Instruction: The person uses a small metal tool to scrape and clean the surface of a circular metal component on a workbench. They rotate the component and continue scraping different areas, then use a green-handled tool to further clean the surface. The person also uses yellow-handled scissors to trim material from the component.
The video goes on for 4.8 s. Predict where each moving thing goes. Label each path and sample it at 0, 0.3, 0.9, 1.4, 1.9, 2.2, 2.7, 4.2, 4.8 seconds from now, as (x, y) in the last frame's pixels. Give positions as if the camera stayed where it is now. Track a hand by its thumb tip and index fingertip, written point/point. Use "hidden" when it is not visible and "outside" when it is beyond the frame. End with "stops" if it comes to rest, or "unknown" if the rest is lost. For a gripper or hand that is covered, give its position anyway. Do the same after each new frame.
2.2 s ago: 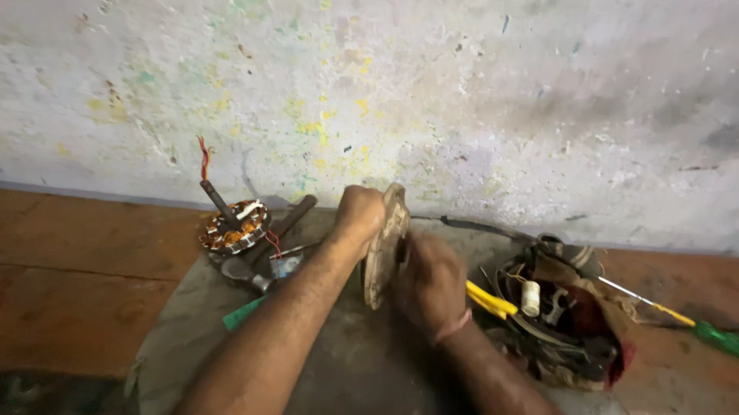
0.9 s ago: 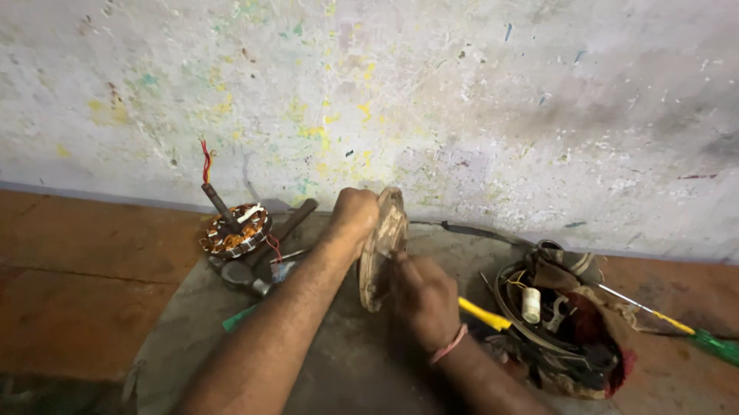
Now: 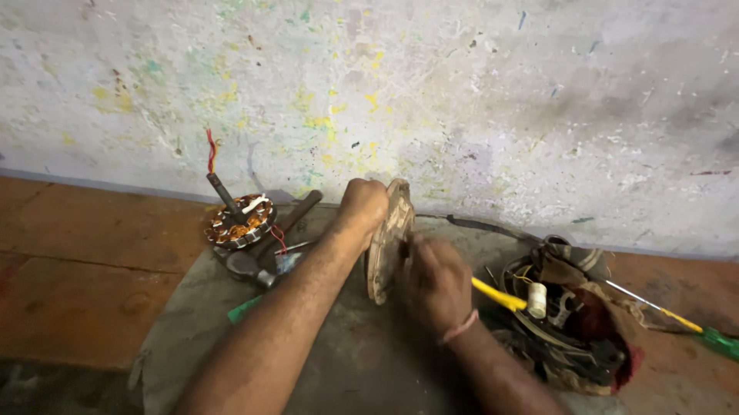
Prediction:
yellow-handled scissors: (478, 286) (470, 296) (482, 277) (471, 307) (467, 305) (472, 296) (472, 292) (483, 295) (482, 287)
left hand: (379, 189)/(386, 202) (379, 187)/(387, 199) (385, 192)/(394, 206) (389, 192)/(397, 207) (393, 177)/(403, 198) (381, 225)/(362, 210) (390, 188)/(388, 210) (409, 181)/(398, 206) (409, 182)/(395, 202)
right hand: (412, 254)/(411, 237) (404, 265)/(403, 252) (421, 228)/(415, 216) (408, 246)/(403, 232) (413, 261)/(409, 251) (423, 254)/(419, 233) (418, 253)/(418, 234) (431, 240)/(426, 234) (434, 236)/(431, 236)

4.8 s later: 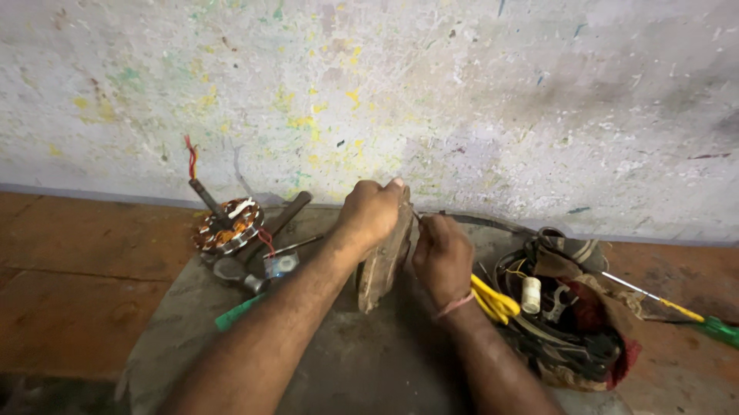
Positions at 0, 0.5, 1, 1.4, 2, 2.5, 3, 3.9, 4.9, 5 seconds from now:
round metal fan motor cover: (386, 254) (381, 254) (383, 255) (386, 257) (388, 255) (383, 255) (378, 256) (406, 262) (382, 257) (381, 259)
green-backed sandpaper strip: (237, 314) (237, 314) (237, 314) (237, 314) (237, 314) (237, 314) (237, 314) hidden (255, 282) (275, 272)
left hand: (398, 181)/(387, 202) (398, 182)/(387, 206) (398, 182)/(387, 206) (403, 187)/(390, 203) (400, 188)/(391, 209) (402, 186)/(392, 212) (397, 187)/(385, 207) (373, 178)/(370, 197) (252, 306)/(254, 275) (278, 279)/(268, 268)
right hand: (426, 236)/(422, 236) (419, 245)/(414, 244) (420, 242)/(414, 244) (424, 231)/(418, 226) (428, 235)/(421, 228) (421, 252)/(416, 243) (419, 252)/(415, 245) (429, 202)/(414, 190) (373, 187)/(368, 188) (372, 184)/(367, 187)

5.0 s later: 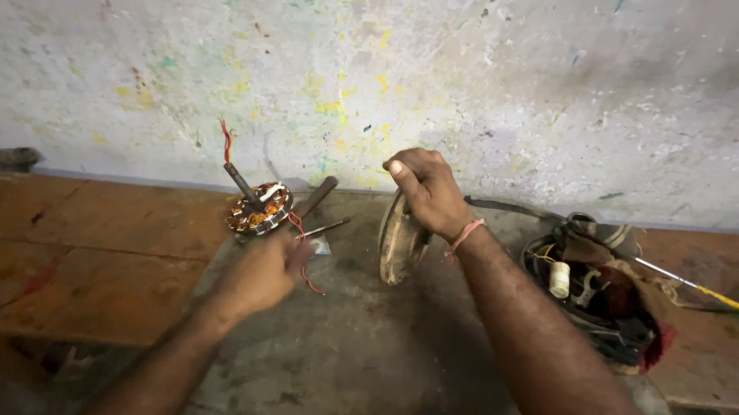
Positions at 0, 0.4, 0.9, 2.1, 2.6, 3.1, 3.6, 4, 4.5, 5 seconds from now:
round metal fan motor cover: (404, 236) (399, 231) (395, 227) (385, 217) (387, 219) (385, 227) stops
green-backed sandpaper strip: (304, 240) (407, 183) (442, 168) hidden (394, 160) (400, 163) (405, 167) stops
left hand: (305, 254)/(296, 244) (410, 181)/(409, 180) (388, 180)/(399, 190) (380, 179)/(402, 185) (387, 182)/(404, 187) (392, 187)/(408, 192) (394, 189)/(412, 193) (396, 196)/(413, 195) (394, 191)/(412, 194) (391, 193)/(408, 192)
right hand: (397, 162)/(391, 166) (419, 148)/(387, 153) (462, 145)/(436, 149) (421, 192)/(411, 184) (420, 201)/(413, 188) (420, 205)/(411, 198) (432, 197)/(428, 188) (434, 204)/(425, 194) (433, 196)/(424, 184) (430, 206)/(421, 195)

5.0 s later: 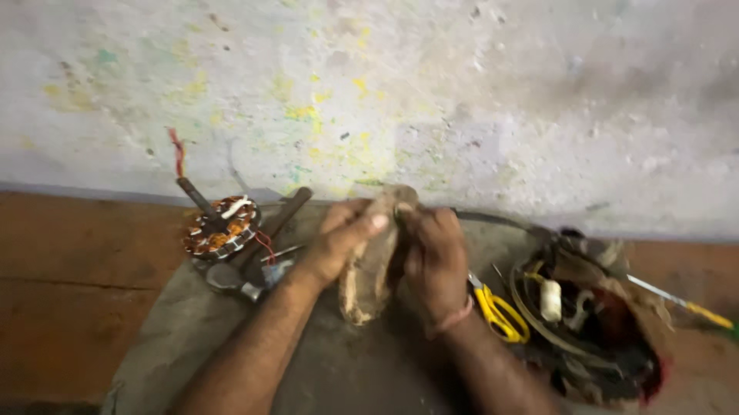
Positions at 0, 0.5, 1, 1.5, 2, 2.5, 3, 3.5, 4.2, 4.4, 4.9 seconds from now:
green-backed sandpaper strip: (402, 211) (403, 210) (405, 209) (400, 219) (395, 228) hidden hidden hidden hidden hidden (396, 217)
left hand: (375, 219)/(394, 214) (375, 220)/(393, 215) (378, 220)/(394, 216) (374, 221)/(393, 215) (366, 210)/(384, 211) stops

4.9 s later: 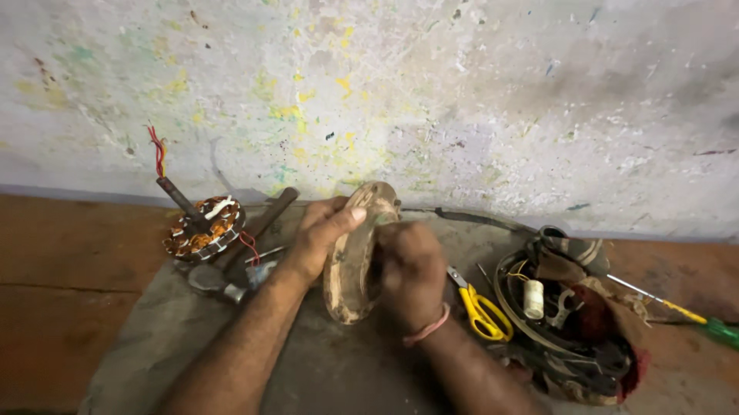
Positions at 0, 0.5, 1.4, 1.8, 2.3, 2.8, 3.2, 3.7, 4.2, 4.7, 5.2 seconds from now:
round metal fan motor cover: (357, 254) (356, 250) (365, 253) (370, 235) (376, 234) (378, 238) stops
yellow-handled scissors: (472, 301) (472, 301) hidden hidden (449, 262) (477, 254) (480, 273) (479, 264) (472, 276) (474, 268) (465, 261)
green-backed sandpaper strip: (383, 219) (406, 221) (438, 223) (416, 247) (431, 273) (431, 273) hidden hidden hidden hidden hidden
left hand: (353, 213)/(372, 212) (348, 212)/(369, 212) (368, 213)/(362, 220) (345, 219)/(350, 211) (364, 199)/(377, 213) (368, 209)/(379, 220) (369, 206)/(394, 219) (369, 204)/(390, 212) (367, 201)/(391, 205) (369, 207)/(392, 214) (365, 201)/(391, 208)
right hand: (394, 236)/(383, 223) (400, 233)/(393, 225) (448, 205)/(447, 202) (423, 236)/(430, 237) (434, 250)/(441, 248) (438, 212)/(440, 206) (427, 216)/(416, 202) (416, 215)/(405, 203) (411, 227)/(403, 219) (414, 220)/(400, 208) (408, 227)/(395, 203)

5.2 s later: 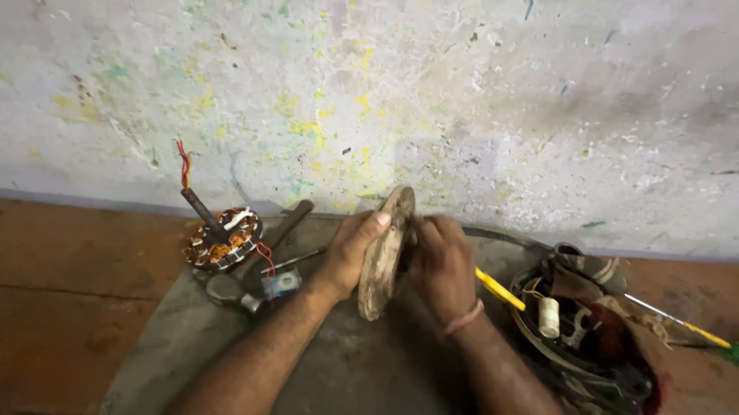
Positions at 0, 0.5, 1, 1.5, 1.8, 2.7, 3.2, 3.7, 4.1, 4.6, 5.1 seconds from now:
yellow-handled scissors: (483, 279) (485, 285) (491, 283) (487, 280) (485, 278) (485, 284) (485, 296) (481, 288) (483, 280) (475, 297) (485, 283)
right hand: (421, 242)/(409, 218) (421, 240)/(406, 217) (430, 241)/(414, 221) (422, 238)/(410, 219) (418, 240)/(406, 227) (419, 245)/(407, 226) (412, 252)/(404, 231) (417, 251)/(405, 229) (419, 243)/(409, 227) (412, 252)/(400, 228) (410, 251)/(405, 235)

